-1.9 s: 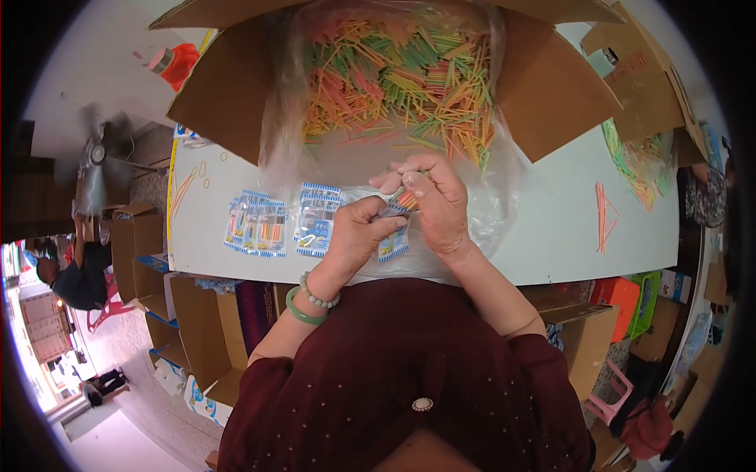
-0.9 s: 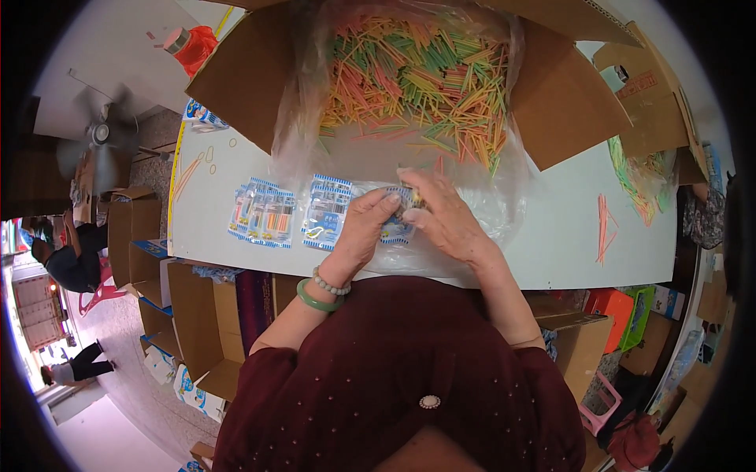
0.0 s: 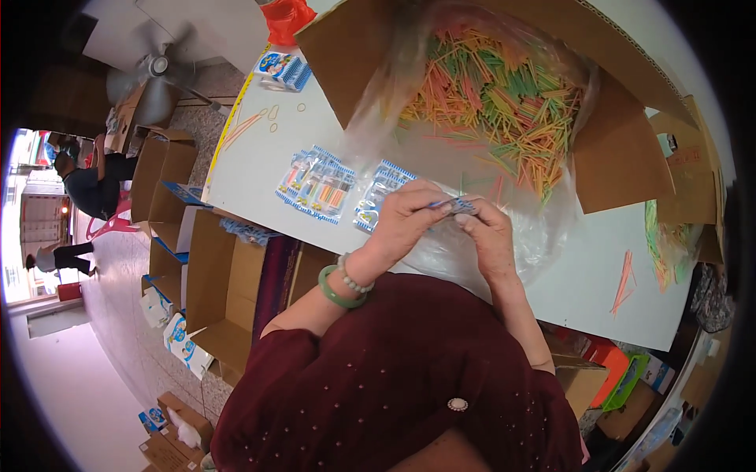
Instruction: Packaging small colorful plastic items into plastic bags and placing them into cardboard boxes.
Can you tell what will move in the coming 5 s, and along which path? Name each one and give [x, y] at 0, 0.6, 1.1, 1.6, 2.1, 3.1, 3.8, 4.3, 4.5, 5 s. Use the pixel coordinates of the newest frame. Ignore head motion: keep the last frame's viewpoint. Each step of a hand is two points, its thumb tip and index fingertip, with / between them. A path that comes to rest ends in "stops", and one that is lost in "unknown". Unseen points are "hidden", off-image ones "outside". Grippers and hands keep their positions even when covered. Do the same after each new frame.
blue-edged clear plastic pouch: [456, 209] [311, 192] stops
bunch of colorful plastic sticks: hidden hidden hidden hidden hidden hidden [524, 121] [525, 135] [470, 156] [448, 171]
left hand: [441, 213]/[447, 208] [399, 216]/[408, 207] [446, 265]/[459, 259] [447, 266]/[462, 250] [447, 265]/[461, 253] [448, 266]/[463, 255] [446, 264]/[460, 255] [447, 257]/[458, 247] [441, 198]/[444, 173] [434, 181]/[431, 177]
right hand: [460, 221]/[455, 215] [493, 224]/[488, 218] [460, 187]/[463, 180] [489, 177]/[496, 154] [496, 173]/[494, 143] [506, 146]/[506, 138] [512, 129]/[515, 112] [515, 135]/[518, 123] [474, 163]/[480, 153] [457, 181]/[460, 162]

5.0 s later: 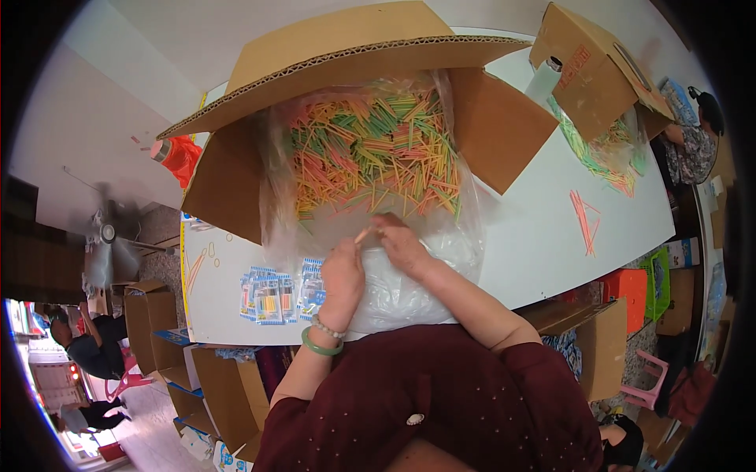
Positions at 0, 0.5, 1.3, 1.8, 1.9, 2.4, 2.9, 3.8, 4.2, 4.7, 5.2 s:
blue-edged clear plastic pouch: [312, 287] [312, 287] [312, 287] [323, 284] [320, 284] [319, 287] [349, 270] [357, 266] [358, 264] [362, 273] [360, 274]
bunch of colorful plastic sticks: [366, 232] [394, 223] [404, 245] [398, 250] [388, 255] [400, 241] [376, 247] [389, 250] [386, 256] [410, 238] [408, 234]
left hand: [357, 247]/[355, 245] [389, 241]/[391, 238] [366, 272]/[356, 251] [325, 281]/[302, 273] [320, 280]/[300, 274] [308, 279]/[301, 287] [352, 257]/[357, 259] [358, 258]/[365, 257] [364, 271]/[361, 274] [364, 273]/[365, 272] [360, 268]/[363, 263]
right hand: [380, 235]/[374, 218] [383, 228]/[383, 216] [386, 247]/[387, 235] [383, 258]/[381, 245] [381, 257]/[378, 246] [390, 245]/[388, 240] [366, 251]/[367, 248] [376, 253]/[379, 247] [373, 258]/[376, 253] [391, 244]/[392, 238] [393, 235]/[397, 239]

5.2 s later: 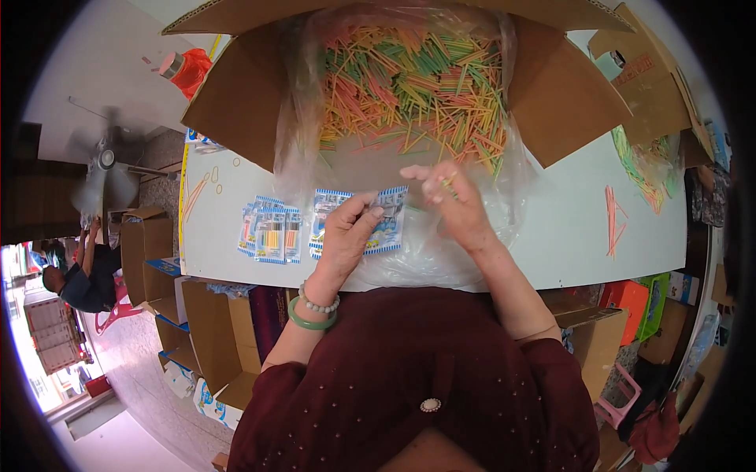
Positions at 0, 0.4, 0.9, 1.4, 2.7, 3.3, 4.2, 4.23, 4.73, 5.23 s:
blue-edged clear plastic pouch: [386, 219] [387, 220] [388, 228] [397, 228] [408, 230] [410, 231] [414, 208] [414, 208] [402, 204] [401, 207]
bunch of colorful plastic sticks: [448, 185] [419, 209] [449, 187] [431, 191] [422, 201] [426, 206] [422, 202] [422, 202] [407, 203] [403, 209]
left hand: [384, 213]/[388, 208] [383, 216]/[381, 216] [393, 229]/[386, 227] [398, 226]/[384, 230] [411, 227]/[397, 234] [414, 223]/[406, 228] [414, 195]/[423, 188] [413, 194]/[422, 187] [398, 195]/[405, 187] [391, 193]/[399, 187]
right hand: [431, 183]/[433, 188] [405, 212]/[411, 210] [438, 172]/[437, 176] [440, 164]/[437, 170] [427, 180]/[425, 182] [424, 193]/[421, 197] [441, 164]/[419, 147] [431, 171]/[415, 153] [420, 195]/[405, 179] [424, 202]/[419, 186]

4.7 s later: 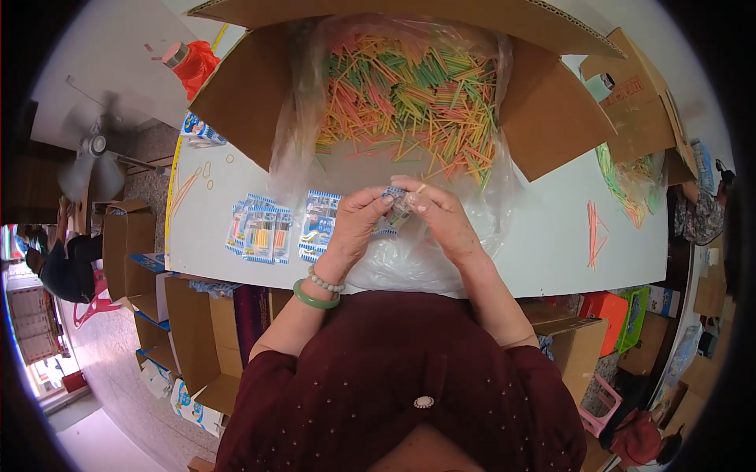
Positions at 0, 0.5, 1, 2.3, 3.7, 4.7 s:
blue-edged clear plastic pouch: [395, 209] [392, 211] [407, 207] [262, 229] stops
bunch of colorful plastic sticks: hidden hidden hidden [469, 174] [401, 182] [433, 159]
left hand: [390, 201]/[397, 194] [383, 199]/[391, 193] [404, 214]/[405, 188] [341, 231]/[341, 224] [401, 196]/[397, 171] [397, 222]/[397, 205]
right hand: [411, 202]/[397, 186] [415, 209]/[410, 194] [422, 214]/[423, 208] [467, 187]/[462, 178] [388, 200]/[392, 184] [428, 163]/[425, 165]

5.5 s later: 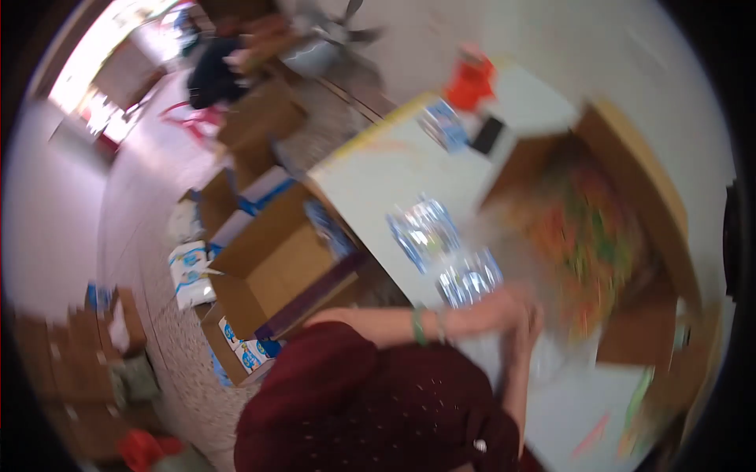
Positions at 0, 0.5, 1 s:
left hand: [519, 313]/[521, 308] [482, 278]/[469, 257] [477, 267]/[475, 258]

